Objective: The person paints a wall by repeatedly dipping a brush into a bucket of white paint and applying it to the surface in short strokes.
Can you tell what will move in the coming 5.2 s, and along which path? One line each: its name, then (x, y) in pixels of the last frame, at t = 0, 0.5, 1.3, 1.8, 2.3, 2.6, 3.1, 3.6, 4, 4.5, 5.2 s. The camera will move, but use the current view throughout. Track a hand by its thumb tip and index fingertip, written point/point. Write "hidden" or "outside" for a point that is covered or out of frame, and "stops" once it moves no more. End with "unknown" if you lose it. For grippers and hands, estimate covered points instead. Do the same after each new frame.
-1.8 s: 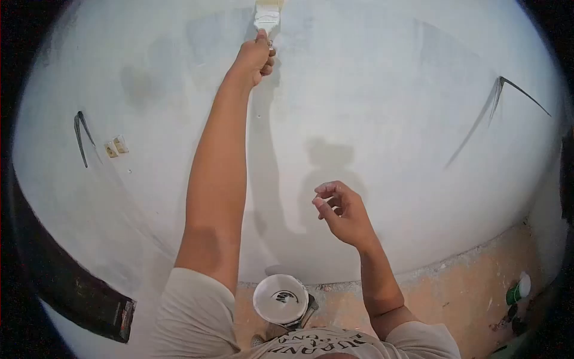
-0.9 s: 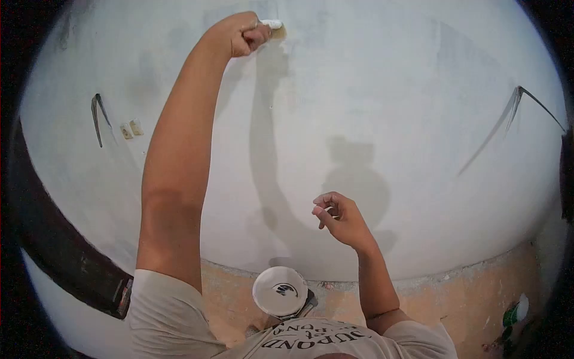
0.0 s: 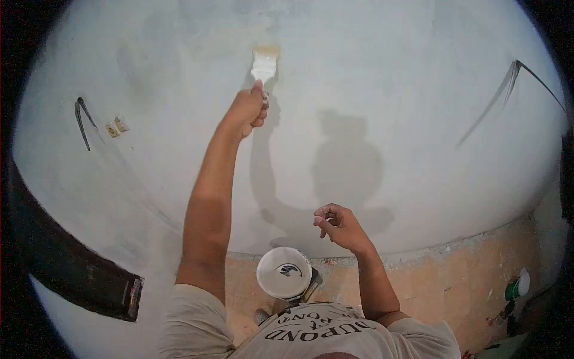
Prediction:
paintbrush with yellow and red handle: (262, 72) (258, 104) (305, 200) (309, 205) (311, 228) (311, 229) (310, 232) (316, 235) (310, 234) (308, 240) (307, 224)
left hand: (260, 81)/(266, 99) (253, 109)/(256, 119) (304, 207)/(309, 213) (314, 217)/(319, 222) (300, 232)/(299, 231) (295, 240)/(294, 240) (289, 262)/(288, 263) (289, 282)/(290, 283) (291, 289)/(292, 289) (291, 282)/(293, 281) (289, 253)/(291, 249)
right hand: (316, 220)/(316, 217) (311, 225)/(312, 224) (312, 229)/(311, 226) (316, 224)/(308, 225) (314, 233)/(312, 239) (311, 231)/(310, 236) (306, 235)/(310, 240) (315, 235)/(319, 239) (313, 244)/(316, 245) (306, 247)/(311, 249) (318, 240)/(312, 239)

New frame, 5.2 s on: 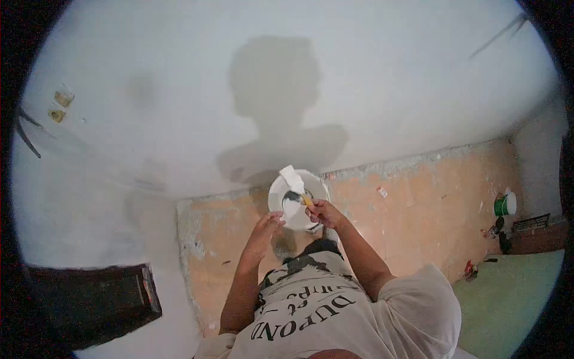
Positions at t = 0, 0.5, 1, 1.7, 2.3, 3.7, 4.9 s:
paintbrush with yellow and red handle: (299, 188) (318, 157) (343, 117) hidden outside hidden outside
left hand: (278, 218)/(281, 214) (296, 204)/(301, 199) (289, 182)/(293, 172) (249, 111)/(249, 66) (249, 88)/(258, 55) (259, 112)/(263, 69) (273, 87)/(268, 52)
right hand: (310, 206)/(304, 204) (318, 188)/(313, 171) (348, 139)/(340, 139) unknown

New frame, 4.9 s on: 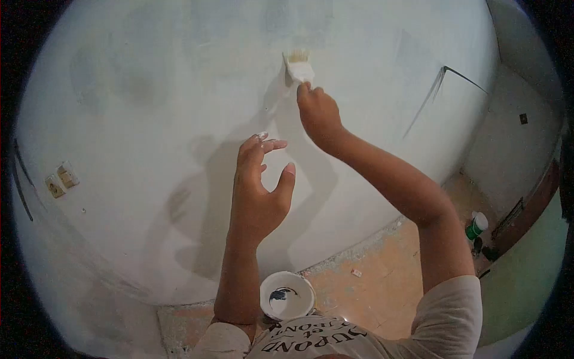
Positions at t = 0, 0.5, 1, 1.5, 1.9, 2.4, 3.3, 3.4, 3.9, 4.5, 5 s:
paintbrush with yellow and red handle: (303, 75) (313, 100) (316, 35) (311, 52) (307, 66) (320, 95) (307, 90) (308, 110) (309, 56) (286, 204) (316, 286)
left hand: (287, 168)/(281, 144) (294, 168)/(290, 144) (281, 182)/(277, 156) (286, 179)/(281, 153) (288, 187)/(281, 154) (288, 202)/(285, 178) (295, 204)/(294, 182) (293, 203)/(293, 180) (289, 218)/(289, 199) (275, 274)/(271, 253) (261, 298)/(262, 291)
right hand: (305, 98)/(306, 94) (328, 103)/(332, 98) (326, 24)/(331, 15) outside (314, 87)/(315, 80) (329, 100)/(339, 95) (312, 95)/(321, 113) (313, 113)/(322, 130) (309, 48)/(314, 52) (290, 202)/(298, 217) (320, 288)/(315, 294)

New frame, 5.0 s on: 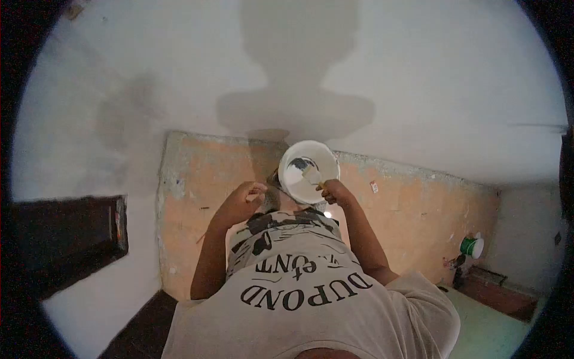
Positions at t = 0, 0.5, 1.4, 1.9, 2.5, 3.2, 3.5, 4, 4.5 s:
paintbrush with yellow and red handle: (317, 180) (317, 179) (314, 179) (314, 181) (307, 189) (264, 163) (287, 145) (366, 46) outside
left hand: (263, 196)/(263, 188) (279, 221)/(274, 212) (303, 239)/(300, 231) (312, 246)/(314, 241) (308, 233)/(311, 229) (278, 211)/(280, 206) (281, 201)/(283, 194) (282, 119)/(291, 104) (296, 38)/(312, 20)
right hand: (321, 184)/(316, 189) (317, 186)/(319, 189) (313, 181)/(316, 183) (313, 186)/(317, 188) (307, 194)/(312, 195) (287, 174)/(280, 172) (295, 168)/(288, 156) (375, 62)/(372, 63) outside

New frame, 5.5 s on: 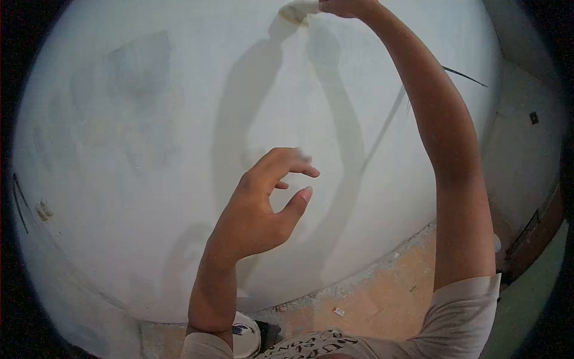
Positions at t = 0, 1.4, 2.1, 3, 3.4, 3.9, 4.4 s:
paintbrush with yellow and red handle: (309, 8) (334, 26) (342, 27) (337, 108) (344, 5) (334, 46) (335, 37)
left hand: (304, 192)/(313, 174) (306, 201)/(313, 182) (307, 206)/(316, 185) (308, 195)/(316, 178) (307, 199)/(313, 181) (308, 200)/(316, 184) (310, 206)/(319, 190)
right hand: (329, 5)/(329, 5) (348, 36)/(346, 34) (363, 19)/(361, 17) (356, 109)/(357, 105) (364, 8)/(363, 6) (350, 61)/(348, 59) (349, 35)/(352, 31)

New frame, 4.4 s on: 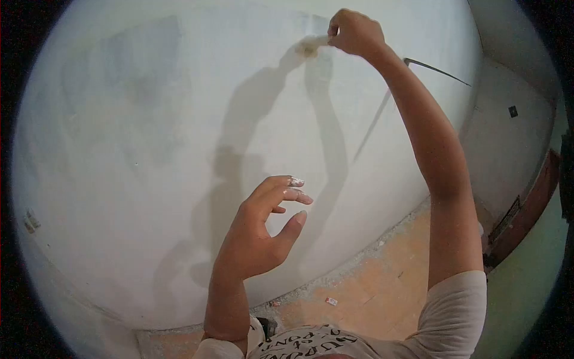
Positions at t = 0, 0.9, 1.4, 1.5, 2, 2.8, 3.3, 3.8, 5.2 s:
paintbrush with yellow and red handle: (319, 42) (339, 47) (336, 72) (330, 58) (330, 70) (329, 93) (315, 82) (343, 64) (336, 26)
left hand: (300, 216)/(308, 201) (315, 164)/(312, 121) (330, 165)/(333, 138) (324, 172)/(328, 146) (317, 177)/(319, 153) (316, 189)/(318, 169) (320, 176)/(321, 159) (316, 185)/(317, 154) (315, 194)/(319, 175)
right hand: (334, 40)/(337, 36) (345, 67)/(344, 65) (353, 74)/(351, 64) (345, 51)/(347, 46) (354, 8)/(357, 9) (336, 97)/(341, 112) (316, 87)/(314, 106) (349, 77)/(349, 70) (349, 21)/(357, 21)

